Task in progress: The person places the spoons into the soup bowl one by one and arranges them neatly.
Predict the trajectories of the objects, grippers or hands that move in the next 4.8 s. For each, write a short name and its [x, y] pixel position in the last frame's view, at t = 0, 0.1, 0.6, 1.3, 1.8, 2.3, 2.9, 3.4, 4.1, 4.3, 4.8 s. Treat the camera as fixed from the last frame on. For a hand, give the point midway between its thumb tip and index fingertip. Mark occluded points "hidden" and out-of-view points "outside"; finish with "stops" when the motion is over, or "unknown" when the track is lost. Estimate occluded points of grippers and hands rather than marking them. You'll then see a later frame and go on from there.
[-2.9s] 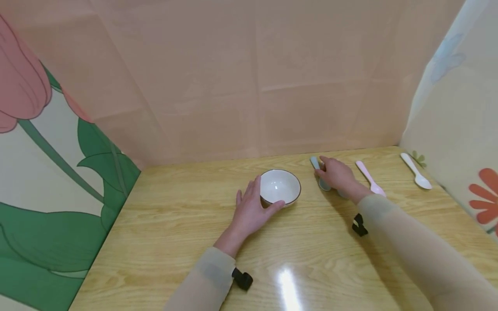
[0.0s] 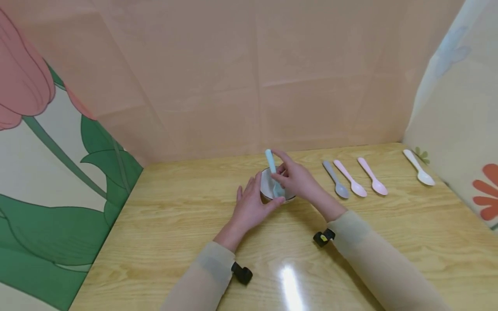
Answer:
right hand: [281, 163] [280, 163] [280, 166] [281, 169] [287, 163] [303, 157] [327, 153] [340, 157] [344, 166] stops

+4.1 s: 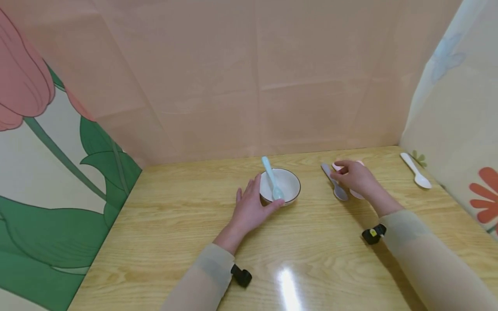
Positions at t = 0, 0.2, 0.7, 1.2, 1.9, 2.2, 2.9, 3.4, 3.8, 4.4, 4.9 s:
gray-blue plastic spoon: [334, 181] [334, 181] [334, 181] [334, 182] [333, 176] [330, 171] [316, 164] [305, 162] [294, 163] [284, 170] [281, 174]
right hand: [342, 169] [342, 170] [342, 172] [342, 172] [338, 165] [335, 159] [323, 150] [313, 149] [301, 151] [292, 158] [289, 161]

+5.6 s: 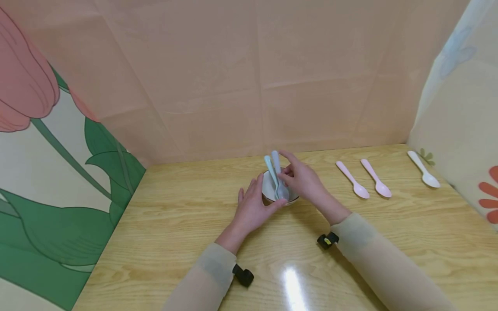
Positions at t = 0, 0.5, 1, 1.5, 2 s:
right hand: [289, 163] [288, 164] [288, 166] [289, 166] [306, 155]

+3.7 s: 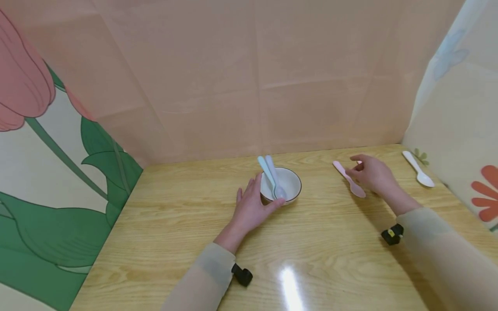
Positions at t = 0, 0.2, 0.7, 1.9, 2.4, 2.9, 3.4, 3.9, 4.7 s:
pink plastic spoon: [349, 180] [349, 180] [349, 179] [339, 171] [322, 164] [307, 161] [292, 163] [285, 168] [280, 174]
right hand: [359, 164] [359, 166] [358, 169] [345, 160] [329, 153] [315, 150] [300, 151] [293, 155] [286, 162]

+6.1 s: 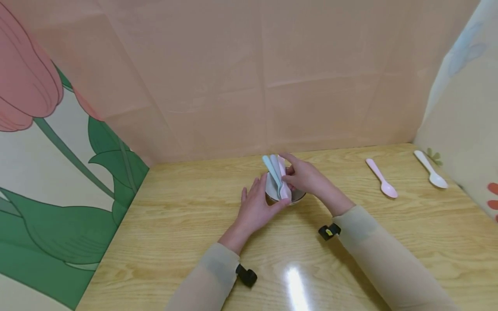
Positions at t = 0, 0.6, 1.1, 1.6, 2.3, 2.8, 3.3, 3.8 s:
right hand: [290, 166] [295, 166] [308, 159] [330, 154] [359, 150] [377, 149] [389, 155] [393, 163]

